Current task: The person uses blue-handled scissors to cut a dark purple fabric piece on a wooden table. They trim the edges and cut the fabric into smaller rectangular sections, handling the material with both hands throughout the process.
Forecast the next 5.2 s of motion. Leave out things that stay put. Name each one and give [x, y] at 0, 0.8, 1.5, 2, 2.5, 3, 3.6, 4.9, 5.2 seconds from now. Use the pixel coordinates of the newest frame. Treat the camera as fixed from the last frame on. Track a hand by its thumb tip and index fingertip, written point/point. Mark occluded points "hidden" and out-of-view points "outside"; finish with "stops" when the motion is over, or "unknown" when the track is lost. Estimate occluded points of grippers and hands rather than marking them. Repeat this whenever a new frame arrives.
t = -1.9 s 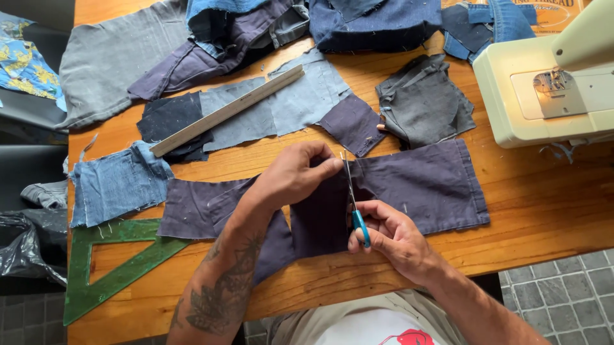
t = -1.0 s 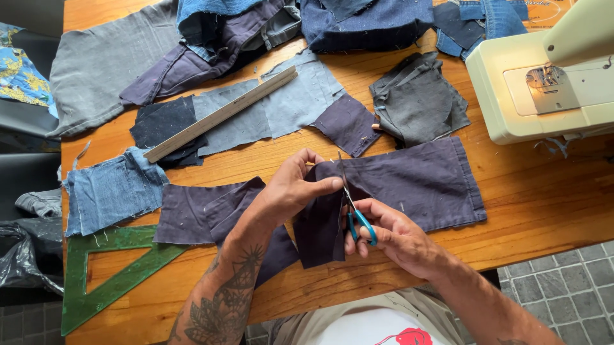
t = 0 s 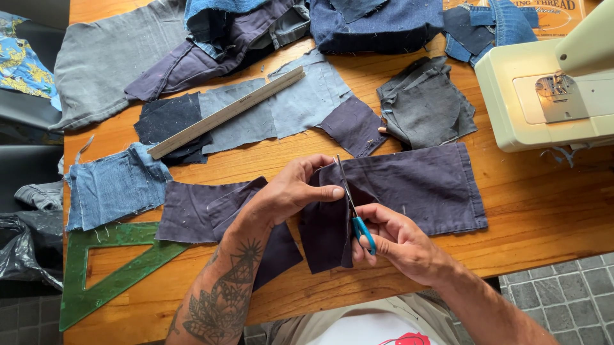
blue-handled scissors: [354, 214] [351, 211] [353, 206] [362, 201] [497, 184] [525, 198] [550, 220] [556, 223] [557, 229]
hemmed dark purple fabric piece: [407, 195] [408, 194] [414, 203] [414, 203] [414, 203] [414, 203] [417, 224] [383, 225] [383, 225]
dark purple fabric rectangle: [324, 221] [324, 226] [325, 226] [328, 231] [219, 231] [215, 233] stops
left hand: [343, 193]/[343, 174] [343, 202]/[356, 172] [349, 201]/[355, 181] [350, 207]/[355, 178] [228, 197]/[228, 166] [344, 198]/[318, 189] [359, 190]/[361, 183] [327, 261]/[328, 248] [368, 263]/[368, 275]
right hand: [365, 239]/[347, 217] [364, 238]/[344, 215] [364, 234]/[347, 211] [373, 229]/[355, 198] [496, 217]/[505, 182] [547, 221]/[530, 189] [388, 208]/[380, 176] [535, 240]/[562, 239] [542, 249]/[567, 238]

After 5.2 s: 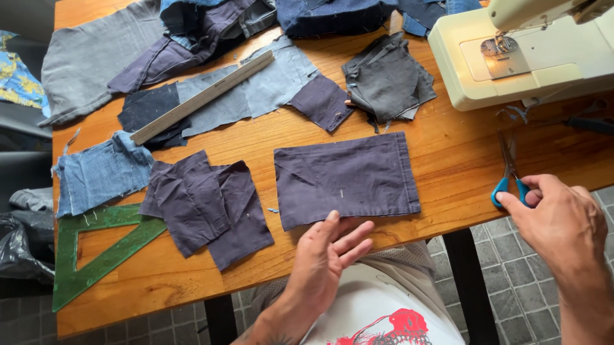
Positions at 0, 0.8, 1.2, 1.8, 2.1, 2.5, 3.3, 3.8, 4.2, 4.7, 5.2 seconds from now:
blue-handled scissors: [509, 173] [410, 266] [371, 254] [364, 238] [363, 238] [363, 240] [362, 231] [361, 219] [362, 213] [355, 202] [349, 194]
left hand: [334, 215]/[336, 228] [344, 205]/[341, 229] [343, 204]/[350, 228] [345, 208]/[365, 228] [343, 210]/[360, 236] [344, 214]/[359, 251] [348, 221]/[364, 268] [349, 223]/[363, 264] [351, 226]/[368, 255] [348, 228]/[369, 242] [346, 231]/[365, 246]
right hand: [499, 195]/[523, 183] [423, 306]/[407, 271] [384, 283]/[364, 271] [370, 265]/[353, 256] [367, 267]/[351, 258] [367, 264]/[353, 260] [367, 254]/[353, 250] [369, 243]/[354, 241] [370, 236]/[356, 230] [366, 228]/[353, 221] [362, 219]/[349, 210]

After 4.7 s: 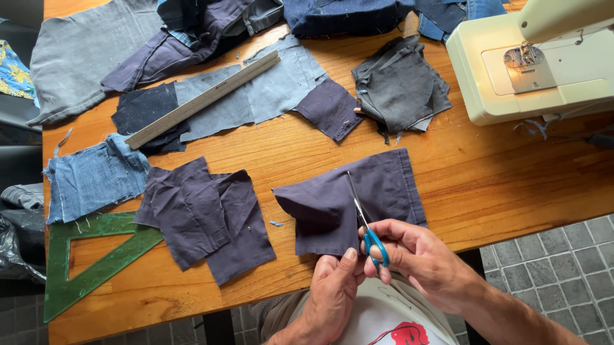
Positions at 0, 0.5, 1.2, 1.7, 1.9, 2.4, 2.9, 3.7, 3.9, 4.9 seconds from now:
blue-handled scissors: [366, 227] [361, 217] [364, 231] [360, 239] [356, 238] [352, 228] [353, 229] [353, 229] [354, 228] [355, 233]
hemmed dark purple fabric piece: [352, 201] [345, 202] [340, 198] [325, 203] [323, 203] [309, 205] [310, 208] [310, 213] [311, 213] [313, 227]
left hand: [356, 249]/[377, 264] [354, 251]/[373, 268] [331, 221]/[327, 223] [324, 182]/[316, 179] [323, 187]/[320, 179] [324, 192]/[302, 172] [327, 192]/[302, 170] [334, 209]/[308, 168] [333, 208]/[322, 167] [335, 226]/[342, 206]
right hand: [375, 252]/[360, 239] [371, 240]/[357, 227] [377, 258]/[360, 236] [372, 267]/[355, 241] [370, 265]/[351, 240] [375, 258]/[350, 234] [370, 259]/[352, 234] [368, 258]/[349, 228] [368, 259]/[351, 228] [373, 265]/[349, 235]

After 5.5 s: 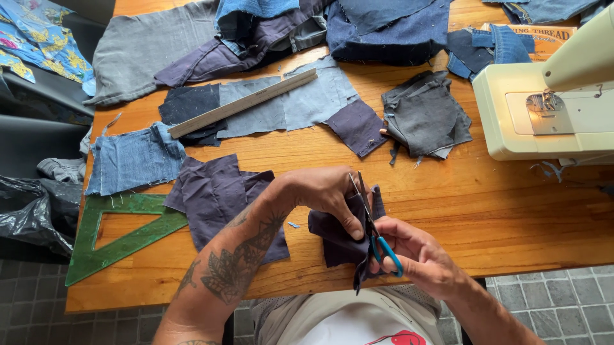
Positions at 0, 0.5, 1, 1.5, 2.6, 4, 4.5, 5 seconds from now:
blue-handled scissors: [375, 233] [374, 220] [425, 199] [428, 209] [405, 147] [397, 253] [401, 256] [404, 259]
hemmed dark purple fabric piece: [369, 225] [381, 218] [381, 218] [388, 210] [365, 128] [387, 154] [403, 176] [405, 180]
dark purple fabric square: hidden [337, 232] [274, 178] [260, 170] stops
left hand: [359, 239]/[361, 223] [356, 235]/[364, 222] [299, 165]/[316, 130] [365, 203]/[350, 183] [294, 116]/[356, 112] [386, 182]/[389, 189] [396, 210]/[383, 228] [400, 218]/[397, 231]
right hand: [388, 263]/[369, 233] [381, 251]/[369, 221] [417, 226]/[420, 197] [423, 239]/[423, 212] [408, 171]/[397, 147] [401, 283]/[388, 260] [406, 284]/[390, 264] [407, 284]/[392, 266]

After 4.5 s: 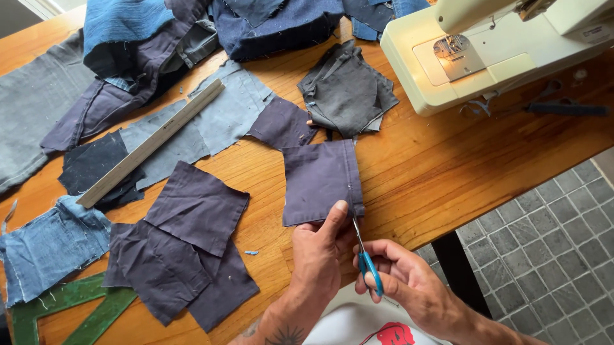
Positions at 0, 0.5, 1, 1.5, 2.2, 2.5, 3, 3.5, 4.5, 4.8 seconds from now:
blue-handled scissors: [362, 249] [367, 250] [368, 254] [373, 250] [371, 254] [373, 247] [371, 254] [370, 253] [373, 254] [376, 248]
hemmed dark purple fabric piece: [322, 182] [327, 184] [327, 189] [329, 186] [327, 186] [326, 189] [325, 188] [325, 193] [333, 192] [336, 192]
left hand: [343, 203]/[336, 226] [350, 209]/[352, 223] [350, 213]/[372, 209] [357, 213]/[377, 220] [356, 214]/[374, 213] [362, 217]/[385, 232] [359, 216]/[377, 211] [355, 220]/[379, 208] [355, 224]/[373, 219] [360, 224]/[375, 230]
right hand: [372, 279]/[356, 259] [374, 276]/[358, 259] [376, 286]/[360, 263] [383, 278]/[366, 259] [379, 282]/[363, 262] [383, 272]/[367, 257] [378, 281]/[363, 263] [379, 281]/[362, 262] [390, 283]/[364, 260] [391, 276]/[367, 258]

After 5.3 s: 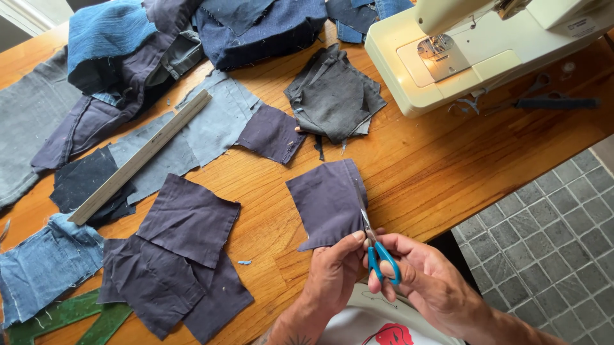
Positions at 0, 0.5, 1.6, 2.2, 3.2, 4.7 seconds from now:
blue-handled scissors: [372, 240] [377, 234] [386, 262] [380, 265] [369, 261] [362, 254]
hemmed dark purple fabric piece: [329, 202] [334, 205] [334, 187] [334, 204] [330, 219] [330, 216]
left hand: [360, 233]/[382, 238] [366, 242]/[376, 255] [292, 212]/[260, 227] [339, 213]/[339, 197] [343, 225]/[325, 216] [331, 194]/[329, 199]
right hand: [387, 266]/[367, 257] [392, 258]/[369, 245] [410, 301]/[380, 267] [399, 300]/[370, 267] [383, 295]/[355, 259] [373, 287]/[346, 250]

